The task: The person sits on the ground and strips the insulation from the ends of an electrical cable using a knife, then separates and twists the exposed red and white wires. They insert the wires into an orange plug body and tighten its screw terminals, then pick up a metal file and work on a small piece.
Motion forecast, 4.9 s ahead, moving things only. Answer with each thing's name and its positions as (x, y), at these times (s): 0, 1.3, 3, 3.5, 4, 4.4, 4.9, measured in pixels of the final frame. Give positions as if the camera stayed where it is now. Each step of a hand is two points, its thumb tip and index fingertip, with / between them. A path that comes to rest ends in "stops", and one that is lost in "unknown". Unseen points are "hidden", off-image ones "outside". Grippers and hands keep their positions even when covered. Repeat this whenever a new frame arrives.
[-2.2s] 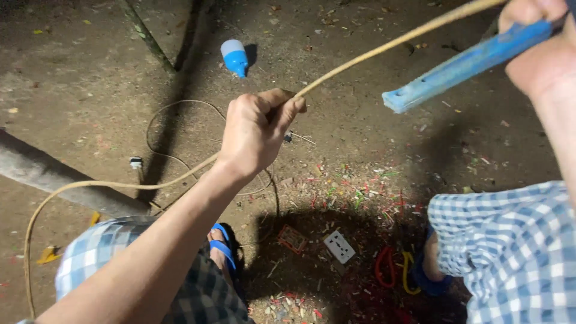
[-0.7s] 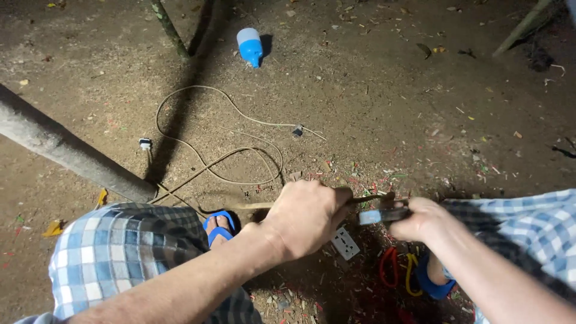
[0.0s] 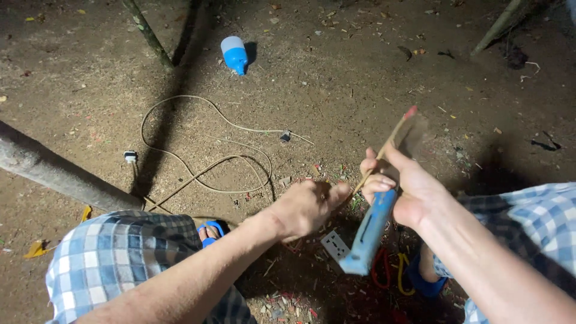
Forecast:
beige electrical cable with red and white wires: (358, 187) (317, 212) (314, 176) (323, 190) (324, 165) (374, 180) (361, 269)
knife with blue handle: (382, 205) (340, 257) hidden hidden hidden hidden hidden
left hand: (344, 188)/(337, 207) (318, 126)/(328, 146) (313, 191)/(307, 229) (315, 203)/(321, 243) (317, 180)/(322, 214) (358, 195)/(357, 232) (344, 182)/(348, 183)
right hand: (393, 140)/(372, 152) (306, 233)/(304, 247) unknown

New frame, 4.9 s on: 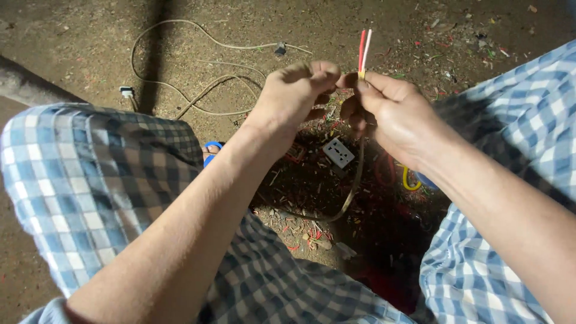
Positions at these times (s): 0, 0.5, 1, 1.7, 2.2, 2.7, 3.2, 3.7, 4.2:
beige electrical cable with red and white wires: (358, 171) (383, 180) (382, 189) (383, 191) (385, 203) (387, 201) (384, 197) (369, 195) (366, 197)
orange plug body: (293, 151) (293, 151) (293, 151) (293, 151) (293, 151) (293, 151) (293, 151) (293, 151) (299, 114)
left hand: (331, 72)/(336, 77) (319, 54)/(327, 63) (321, 70)/(325, 77) (315, 102)/(319, 103) (330, 79)/(327, 88) (330, 88)/(325, 95) (284, 110)/(284, 113) (284, 157)/(282, 155) (274, 166)/(274, 163)
right hand: (361, 88)/(340, 82) (347, 98)/(349, 115) (346, 104)/(332, 114) (350, 107)/(339, 100) (344, 121)/(331, 115) (353, 115)/(346, 114) (361, 114)/(361, 113) (377, 121)/(375, 125) (378, 137)/(373, 137)

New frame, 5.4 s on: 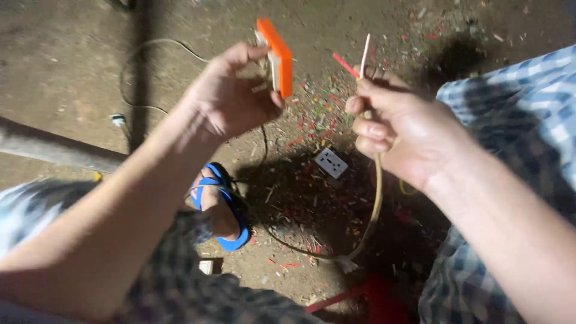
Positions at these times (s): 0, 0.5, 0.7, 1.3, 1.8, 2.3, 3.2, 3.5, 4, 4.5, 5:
beige electrical cable with red and white wires: (378, 193) (386, 218) (382, 221) (381, 221) (387, 216) (403, 225) (406, 234) (402, 237) (387, 243) (393, 236) (417, 230)
orange plug body: (275, 59) (244, 55) (257, 50) (282, 56) (280, 48) (265, 66) (266, 85) (280, 90) (294, 94) (292, 101) (272, 94)
left hand: (259, 53)/(276, 65) (224, 18)/(249, 24) (194, 13)/(236, 25) (202, 8)/(239, 26) (216, 16)/(264, 26) (230, 26)/(273, 33) (253, 53)/(299, 49) (257, 53)/(300, 62) (271, 60)/(303, 71) (276, 53)/(303, 70) (247, 67)/(293, 76)
right hand: (364, 88)/(363, 83) (349, 111)/(343, 107) (340, 118)/(331, 109) (343, 113)/(334, 101) (354, 102)/(348, 94) (347, 114)/(334, 104) (312, 133)/(294, 143) (312, 121)/(306, 152) (309, 123)/(309, 149) (314, 118)/(308, 146) (328, 114)/(332, 112)

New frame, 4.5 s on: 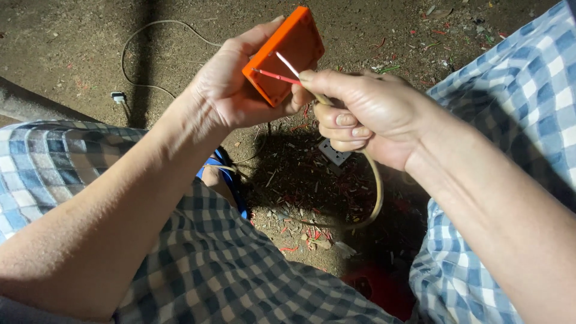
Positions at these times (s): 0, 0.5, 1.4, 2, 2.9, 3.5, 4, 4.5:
beige electrical cable with red and white wires: (379, 187) (402, 182) (397, 194) (391, 200) (396, 200) (389, 194) (383, 194) (370, 195)
orange plug body: (284, 56) (270, 54) (282, 55) (293, 57) (297, 76) (305, 80) (307, 86) (311, 84)
left hand: (275, 21)/(302, 40) (252, 39)/(294, 49) (260, 39)/(295, 47) (276, 52)/(296, 60) (275, 62)/(303, 74) (277, 62)/(298, 81) (284, 72)/(302, 88) (294, 68)/(307, 97)
right hand: (307, 77)/(302, 103) (321, 75)/(324, 72) (321, 81)/(322, 79) (315, 86)/(318, 84) (310, 95)/(318, 108) (313, 94)/(314, 96) (310, 93)/(314, 97) (306, 86)/(324, 101)

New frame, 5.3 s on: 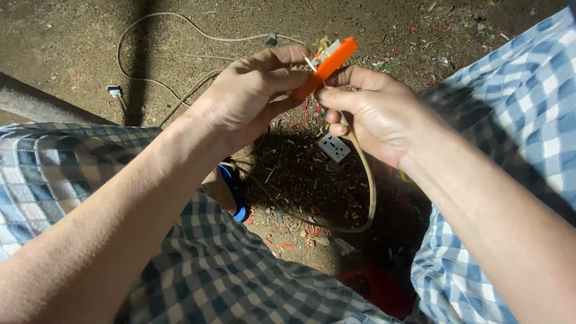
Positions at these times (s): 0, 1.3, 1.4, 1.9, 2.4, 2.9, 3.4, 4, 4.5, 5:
beige electrical cable with red and white wires: (370, 178) (369, 169) (371, 168) (366, 173) (358, 175) (361, 171) (369, 161) stops
orange plug body: (325, 67) (331, 38) (332, 38) (333, 43) (327, 56) (334, 57) (343, 50) (338, 56) (336, 57) (340, 38)
left hand: (302, 77)/(306, 59) (295, 70)/(301, 23) (296, 69)/(303, 24) (296, 63)/(301, 31) (293, 59)/(294, 56) (302, 56)/(304, 54) (301, 61)/(310, 39) (312, 62)/(321, 41) (321, 64)/(321, 35) (323, 55)/(321, 18)
right hand: (324, 95)/(321, 88) (328, 86)/(329, 65) (329, 87)/(327, 64) (326, 85)/(330, 76) (326, 77)/(321, 77) (342, 53)/(331, 70) (344, 62)/(385, 32) (348, 53)/(349, 48) (357, 57)/(358, 48) (373, 47)/(356, 46)

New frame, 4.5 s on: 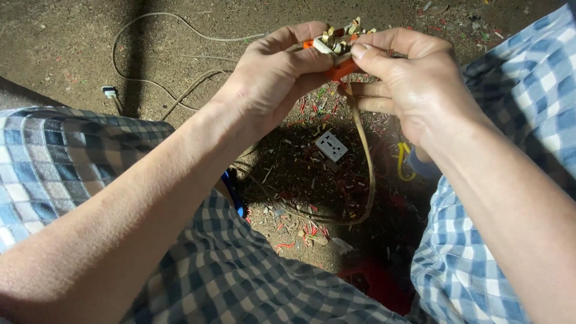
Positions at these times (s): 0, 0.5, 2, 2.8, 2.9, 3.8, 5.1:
beige electrical cable with red and white wires: (368, 157) (371, 158) (354, 158) (349, 160) (347, 163) (322, 176) (321, 176)
orange plug body: (337, 52) (342, 34) (345, 34) (342, 38) (338, 47) (326, 76) (323, 77)
left hand: (324, 59)/(323, 31) (326, 50)/(323, 14) (310, 47)/(319, 50) (304, 49)/(315, 52) (304, 53)/(310, 56) (310, 76)/(315, 83) (297, 83)/(295, 86)
right hand: (358, 53)/(359, 44) (374, 43)/(356, 42) (369, 58)/(360, 64) (366, 69)/(340, 61) (364, 73)/(339, 69) (345, 89)/(333, 89) (345, 91)/(335, 85)

